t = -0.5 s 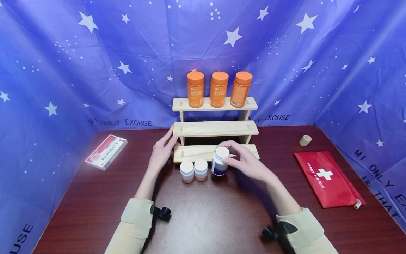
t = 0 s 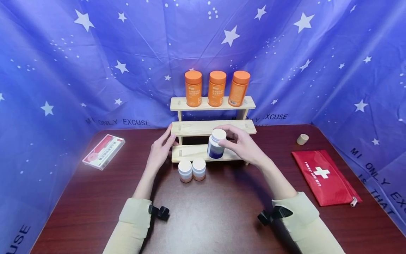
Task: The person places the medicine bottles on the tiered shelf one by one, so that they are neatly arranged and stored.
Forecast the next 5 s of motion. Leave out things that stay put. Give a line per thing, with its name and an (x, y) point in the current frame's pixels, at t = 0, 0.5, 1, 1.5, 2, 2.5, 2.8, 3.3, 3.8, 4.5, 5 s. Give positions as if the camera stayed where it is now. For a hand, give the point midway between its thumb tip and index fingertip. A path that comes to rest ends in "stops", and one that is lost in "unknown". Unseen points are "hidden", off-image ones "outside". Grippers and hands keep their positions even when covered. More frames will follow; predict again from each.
white medicine bottle with dark blue label: (216, 144) (209, 129) (200, 121) (195, 120) stops
right hand: (219, 136) (211, 122) (201, 112) (196, 112) (194, 112) (195, 111) (201, 114) (209, 129) (210, 147) (202, 162) (199, 166)

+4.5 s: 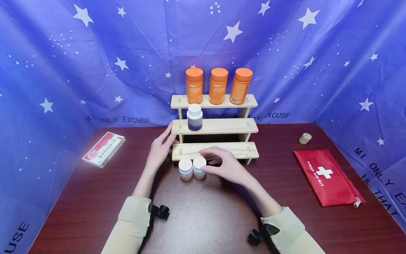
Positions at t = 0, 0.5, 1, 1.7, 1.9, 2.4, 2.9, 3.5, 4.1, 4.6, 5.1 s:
white medicine bottle with orange label: (199, 168) (200, 168) (200, 168) (201, 167) (202, 165) (207, 152) (214, 133) (219, 119) stops
right hand: (203, 161) (200, 165) (200, 165) (202, 163) (203, 161) (208, 147) (215, 127) (221, 112) (219, 110) (218, 110) (224, 109)

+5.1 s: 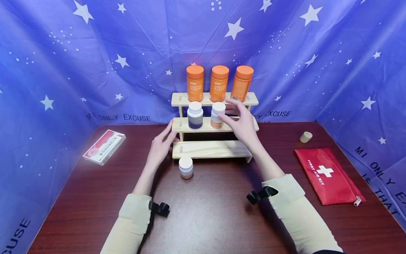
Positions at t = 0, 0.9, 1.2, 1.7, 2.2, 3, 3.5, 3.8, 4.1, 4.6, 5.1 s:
white medicine bottle with orange label: (186, 168) (186, 168) (186, 168) (186, 168) (186, 168) (189, 165) (199, 152) (203, 148) (211, 142) (233, 131) (241, 121)
right hand: (225, 107) (215, 134) (204, 142) (190, 156) (183, 165) (187, 161) (199, 147) (203, 142) (212, 136) (234, 125) (243, 114)

